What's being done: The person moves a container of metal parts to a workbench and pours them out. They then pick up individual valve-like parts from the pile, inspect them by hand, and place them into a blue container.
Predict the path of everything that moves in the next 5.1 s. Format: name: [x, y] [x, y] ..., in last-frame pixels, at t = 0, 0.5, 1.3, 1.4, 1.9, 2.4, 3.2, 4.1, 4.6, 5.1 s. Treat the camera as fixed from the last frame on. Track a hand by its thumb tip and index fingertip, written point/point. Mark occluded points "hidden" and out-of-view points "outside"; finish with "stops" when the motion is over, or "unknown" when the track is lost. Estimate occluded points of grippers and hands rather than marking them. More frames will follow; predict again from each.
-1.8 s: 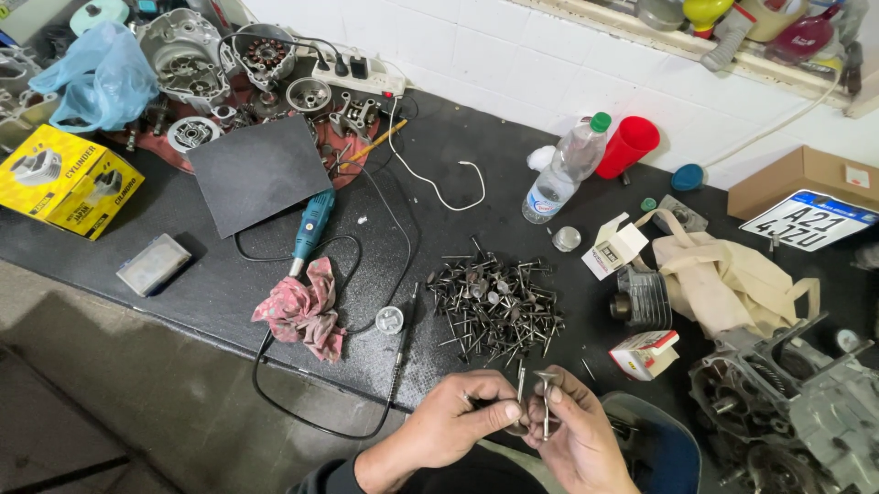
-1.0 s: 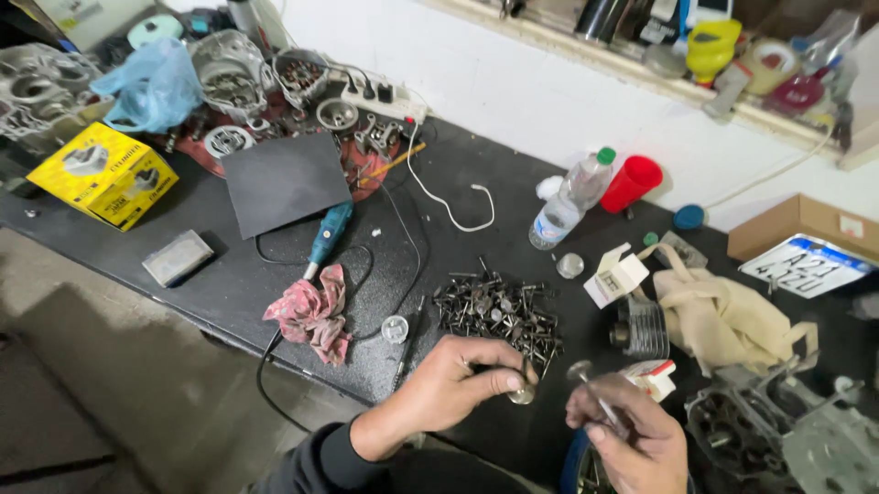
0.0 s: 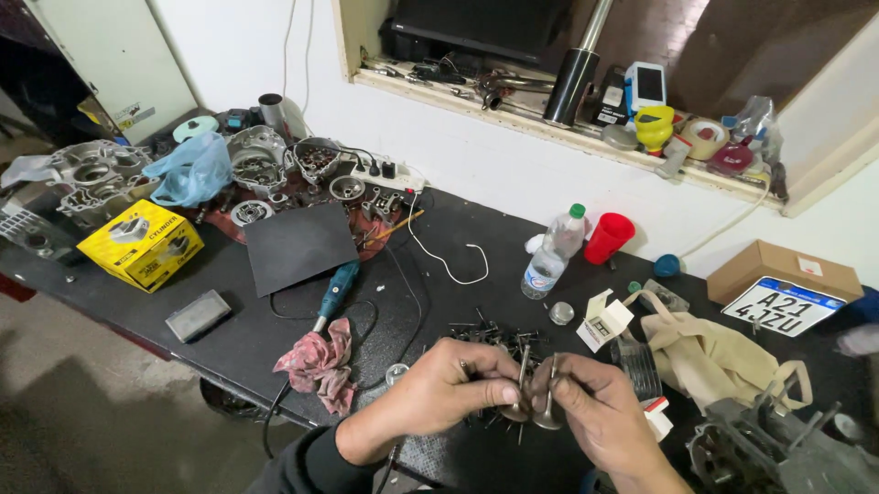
small bunch of metal engine valves: [519, 388] [520, 381] [521, 380] [521, 380] [519, 383] [519, 385] [515, 422] [516, 425] [504, 364] [505, 374]
metal engine valve: [549, 394] [549, 382] [550, 382] [550, 382] [549, 389] [549, 391] [551, 430] [551, 436] [568, 405] [563, 411]
left hand: [514, 395]/[521, 392] [517, 386]/[520, 389] [518, 386]/[521, 385] [517, 387]/[522, 385] [516, 390]/[524, 387] [514, 389]/[525, 386] [516, 418]/[522, 411] [518, 424]/[523, 417] [505, 367]/[511, 368] [516, 378]/[510, 371]
right hand: [556, 383]/[540, 394] [557, 372]/[537, 376] [558, 373]/[540, 376] [557, 373]/[539, 375] [554, 379]/[539, 386] [553, 378]/[538, 386] [556, 424]/[545, 418] [562, 432]/[547, 429] [574, 421]/[586, 410] [559, 419]/[573, 409]

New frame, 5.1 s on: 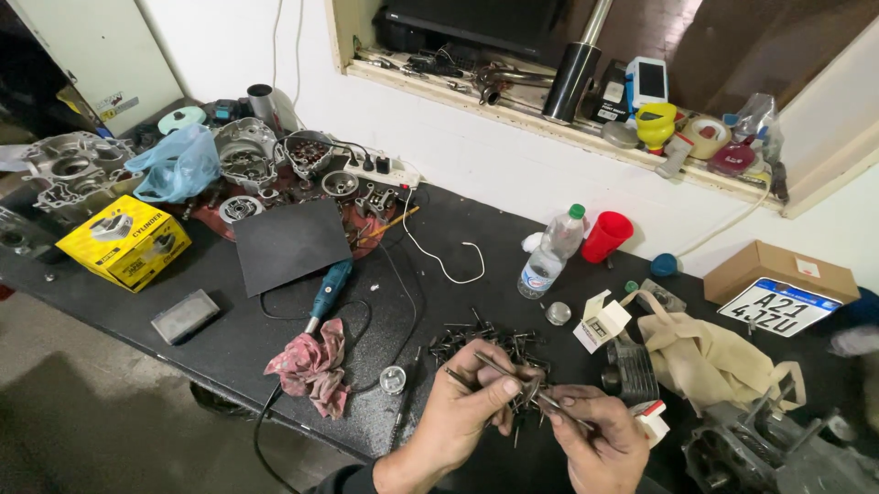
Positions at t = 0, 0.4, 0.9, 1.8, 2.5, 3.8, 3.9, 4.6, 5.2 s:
small bunch of metal engine valves: [500, 373] [505, 396] [459, 454] [490, 472] outside outside outside [387, 486] [415, 430]
metal engine valve: [559, 409] [557, 416] [497, 466] outside outside hidden hidden hidden hidden
left hand: [511, 377]/[505, 370] [519, 405]/[513, 395] [486, 478]/[491, 455] [492, 491]/[520, 479] [440, 474]/outside outside outside [392, 493]/outside [417, 417]/[436, 426]
right hand: [555, 417]/[569, 406] [532, 424]/[547, 390] [492, 475]/[496, 438] outside/[535, 476] outside [497, 480]/[501, 471] [510, 443]/[513, 436] [555, 403]/[546, 400] [565, 425]/[557, 415]

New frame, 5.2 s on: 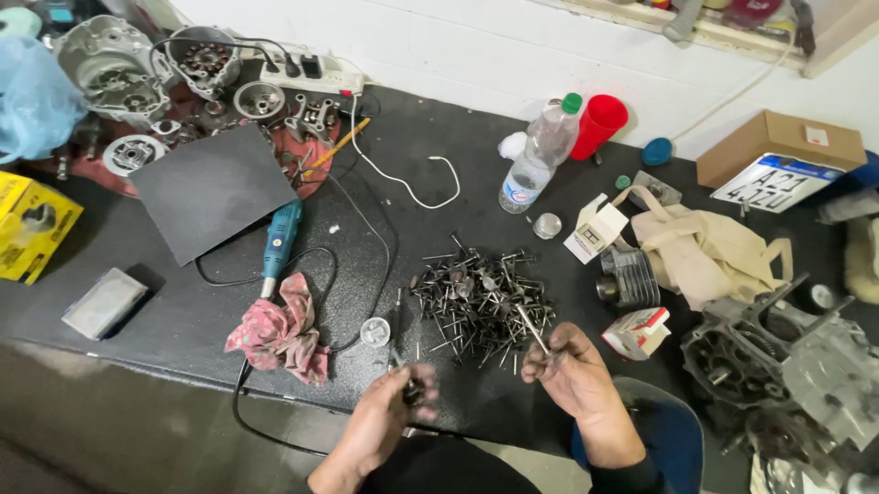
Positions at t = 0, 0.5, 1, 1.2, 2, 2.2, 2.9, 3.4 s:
small bunch of metal engine valves: [409, 386] [440, 344] [451, 345] [456, 345] [465, 358] [469, 362] [476, 366] [477, 370]
metal engine valve: [536, 336] [521, 368] [499, 367] [513, 366] [525, 367] [526, 369] [518, 376] [526, 381]
left hand: [409, 373]/[431, 377] [431, 321]/[452, 323] [438, 332]/[457, 344] [444, 338]/[461, 336] [474, 358]/[470, 356] [475, 362]/[470, 361] [481, 364]/[479, 369] [482, 369]/[483, 373]
right hand: [568, 358]/[558, 348] [522, 379]/[521, 356] [473, 391]/[479, 357] [485, 385]/[491, 354] [495, 379]/[515, 355] [492, 381]/[508, 350] [486, 385]/[514, 352] [486, 393]/[505, 354]

